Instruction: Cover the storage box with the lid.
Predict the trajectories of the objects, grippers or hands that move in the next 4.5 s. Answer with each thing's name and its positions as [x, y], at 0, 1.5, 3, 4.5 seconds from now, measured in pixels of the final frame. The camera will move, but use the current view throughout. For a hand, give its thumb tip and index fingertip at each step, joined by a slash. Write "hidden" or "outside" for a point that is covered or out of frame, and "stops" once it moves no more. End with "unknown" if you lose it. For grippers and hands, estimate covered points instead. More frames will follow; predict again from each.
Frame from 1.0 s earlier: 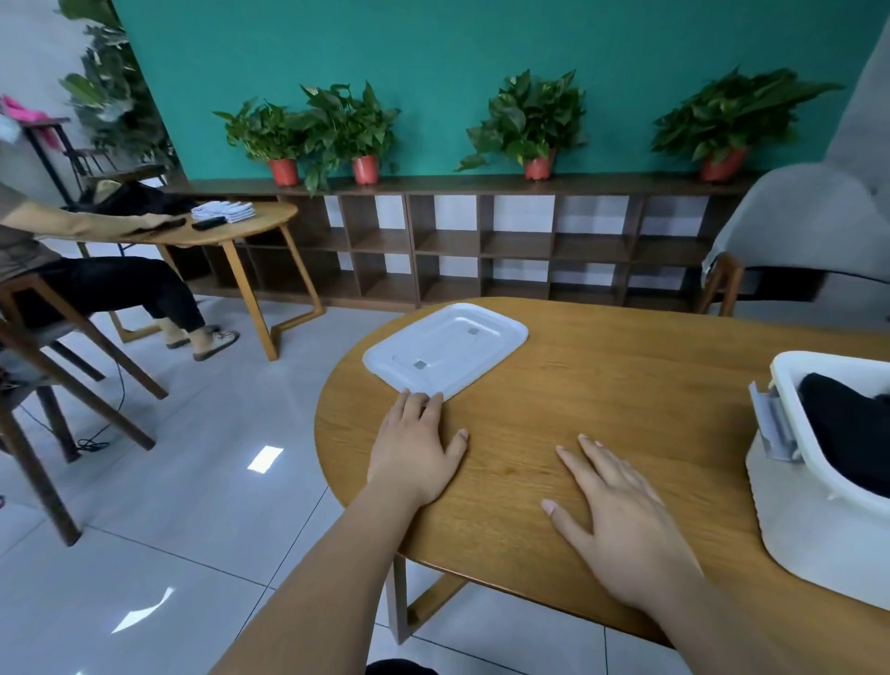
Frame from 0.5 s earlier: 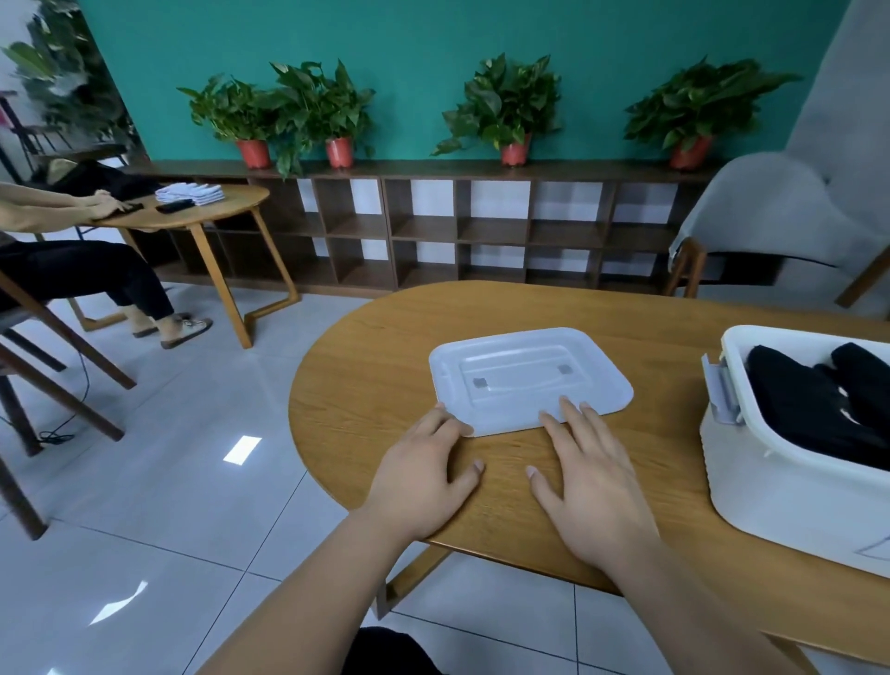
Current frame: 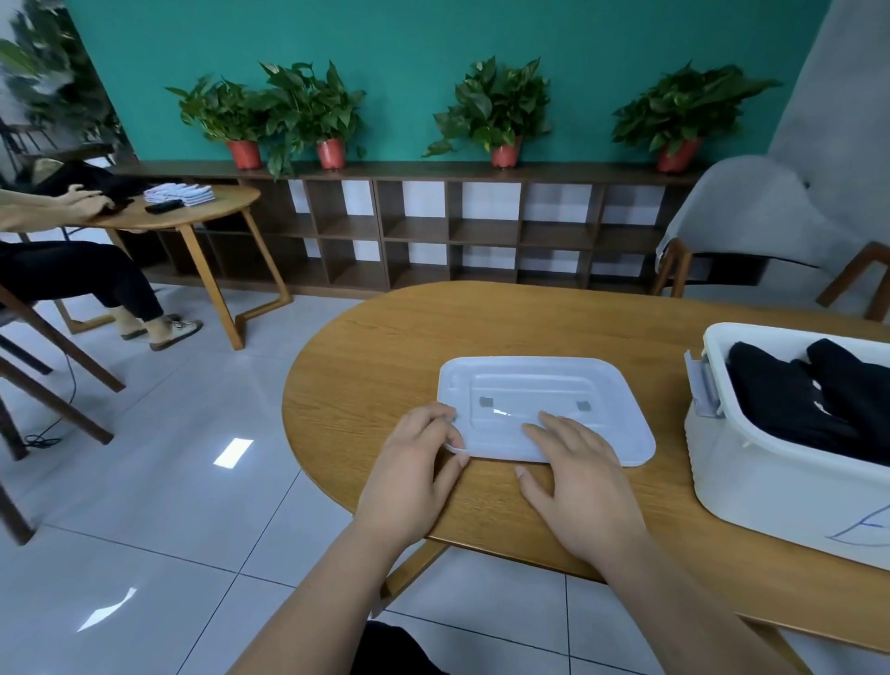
white plastic storage box lid: [542, 408] [613, 391] [889, 406] [881, 404]
left hand: [462, 452]/[457, 449] [477, 319]/[438, 230] [795, 372]/[756, 338] [749, 360]/[697, 319]
right hand: [521, 464]/[526, 423] [723, 339]/[802, 240] outside outside

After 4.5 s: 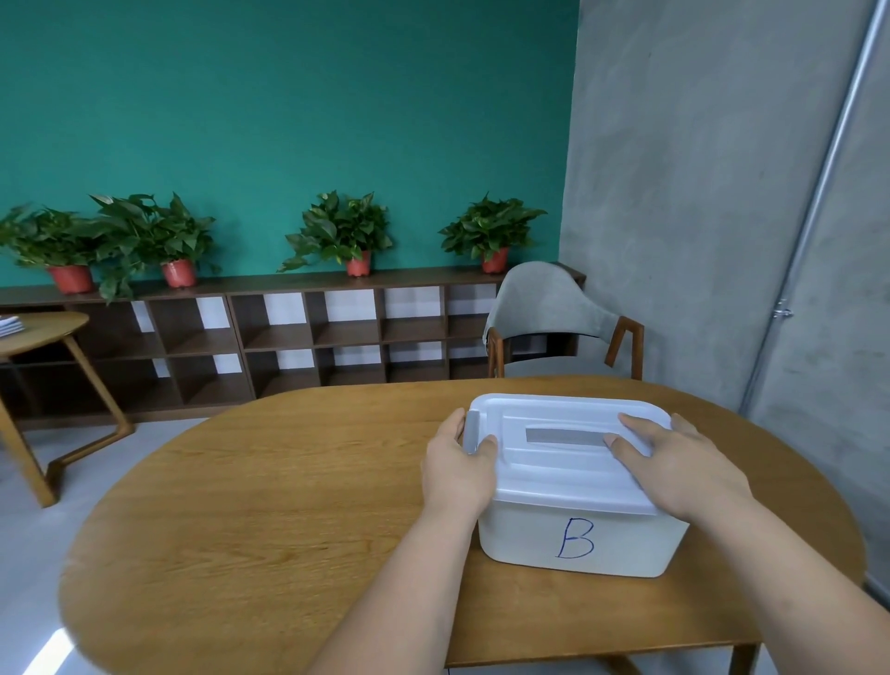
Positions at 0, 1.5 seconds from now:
left hand: [487, 432]/[455, 405] [493, 423]/[481, 396]
right hand: [611, 428]/[624, 405] [685, 439]/[688, 423]

